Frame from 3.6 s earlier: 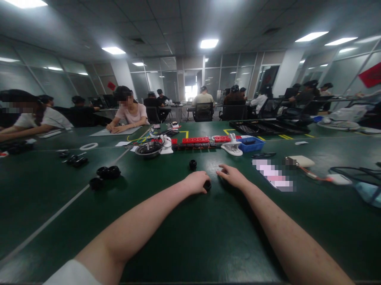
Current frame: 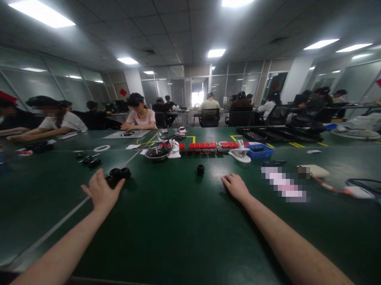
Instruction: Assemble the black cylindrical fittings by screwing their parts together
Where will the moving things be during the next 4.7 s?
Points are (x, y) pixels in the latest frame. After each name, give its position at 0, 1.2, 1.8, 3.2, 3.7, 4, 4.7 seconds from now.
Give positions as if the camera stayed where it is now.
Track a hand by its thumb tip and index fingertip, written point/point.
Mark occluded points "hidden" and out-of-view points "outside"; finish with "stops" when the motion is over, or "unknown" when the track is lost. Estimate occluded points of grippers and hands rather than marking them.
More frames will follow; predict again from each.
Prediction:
black cylindrical fitting: (201, 170) (199, 169) (200, 173) (206, 211) (205, 212) (205, 212) (202, 209)
left hand: (121, 179)/(101, 170) (191, 170)/(182, 161) (190, 169)/(180, 162) (194, 181)/(194, 171) (202, 223)/(205, 205) (204, 226)/(206, 208) (205, 224)/(199, 208)
right hand: (221, 178)/(222, 180) (196, 175)/(198, 159) (197, 178)/(200, 170) (202, 217)/(204, 204) (203, 219)/(203, 204) (209, 221)/(202, 204) (206, 198)/(205, 187)

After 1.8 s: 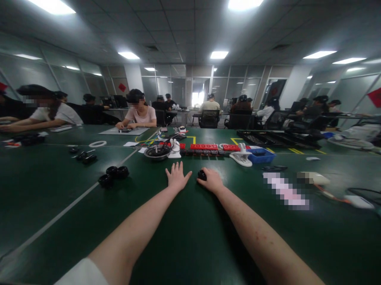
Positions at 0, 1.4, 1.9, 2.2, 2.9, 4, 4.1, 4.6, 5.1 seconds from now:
black cylindrical fitting: (202, 175) (209, 216) (208, 216) (208, 217) (205, 214) (204, 200) stops
left hand: (191, 171)/(181, 162) (197, 184)/(196, 173) (205, 229)/(207, 209) (207, 232)/(208, 212) (208, 230)/(201, 212) (199, 207)/(199, 199) stops
right hand: (198, 180)/(201, 172) (205, 222)/(206, 208) (206, 225)/(205, 208) (212, 226)/(204, 208) (210, 202)/(208, 190) (200, 201)/(204, 185) (200, 201)/(203, 185) (202, 200)/(202, 185) (203, 201)/(201, 186)

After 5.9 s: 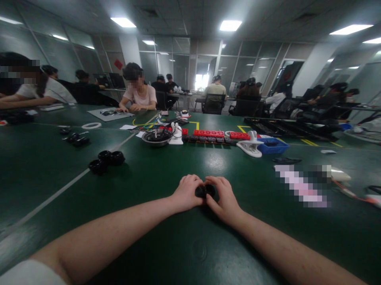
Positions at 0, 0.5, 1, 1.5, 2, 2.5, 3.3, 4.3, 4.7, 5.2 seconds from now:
left hand: (204, 199)/(204, 189) (206, 200)/(203, 190) (207, 201)/(203, 190) (209, 202)/(202, 189) (210, 204)/(204, 189) (209, 205)/(204, 194) (209, 204)/(203, 195) (204, 200)/(203, 195) (203, 200)/(202, 193) (207, 202)/(202, 192)
right hand: (210, 195)/(205, 179) (211, 200)/(203, 185) (212, 204)/(205, 188) (216, 195)/(212, 187) (216, 191)/(215, 183) (206, 196)/(211, 178) (208, 196)/(208, 190) (203, 206)/(201, 205) (207, 210)/(204, 211) (216, 203)/(215, 205)

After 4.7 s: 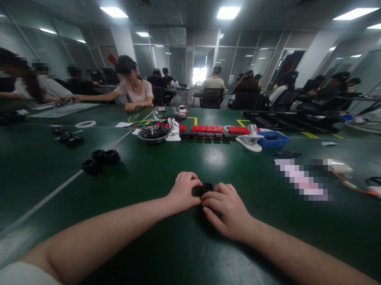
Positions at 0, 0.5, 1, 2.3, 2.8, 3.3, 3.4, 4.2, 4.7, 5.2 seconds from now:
right hand: (206, 208)/(202, 209) (214, 200)/(213, 202) (213, 193)/(213, 185) (206, 194)/(204, 183) (206, 195)/(200, 185) (211, 198)/(203, 195) (211, 197)/(205, 196) (215, 185)/(211, 186) (211, 186)/(209, 178) (202, 195)/(207, 184)

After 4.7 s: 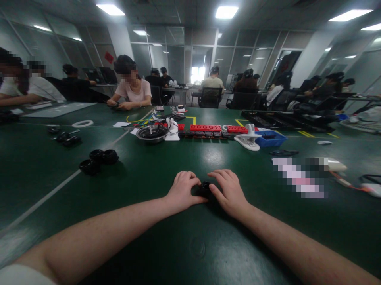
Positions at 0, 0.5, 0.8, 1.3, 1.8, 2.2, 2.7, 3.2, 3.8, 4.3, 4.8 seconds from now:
left hand: (207, 201)/(200, 188) (204, 198)/(200, 188) (204, 197)/(200, 188) (201, 196)/(199, 188) (204, 199)/(201, 187) (206, 200)/(201, 186) (206, 200)/(200, 189) (206, 199)/(200, 188) (206, 199)/(200, 187) (205, 197)/(200, 188) (203, 198)/(200, 188)
right hand: (210, 184)/(207, 177) (200, 194)/(206, 183) (202, 192)/(205, 183) (206, 193)/(202, 183) (204, 200)/(197, 183) (206, 205)/(195, 184) (206, 212)/(194, 190) (211, 205)/(202, 184) (209, 195)/(206, 177) (204, 192)/(206, 182) (206, 192)/(206, 183)

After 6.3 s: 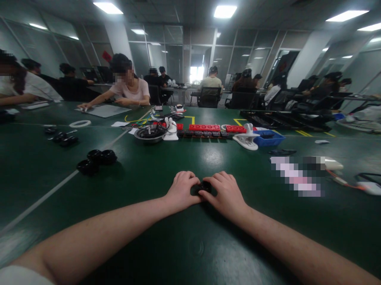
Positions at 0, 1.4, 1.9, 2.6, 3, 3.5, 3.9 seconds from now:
right hand: (202, 192)/(204, 182) (206, 201)/(198, 193) (209, 195)/(208, 198) (204, 195)/(210, 189) (200, 196)/(206, 186) (201, 194)/(205, 174) (202, 190)/(205, 184)

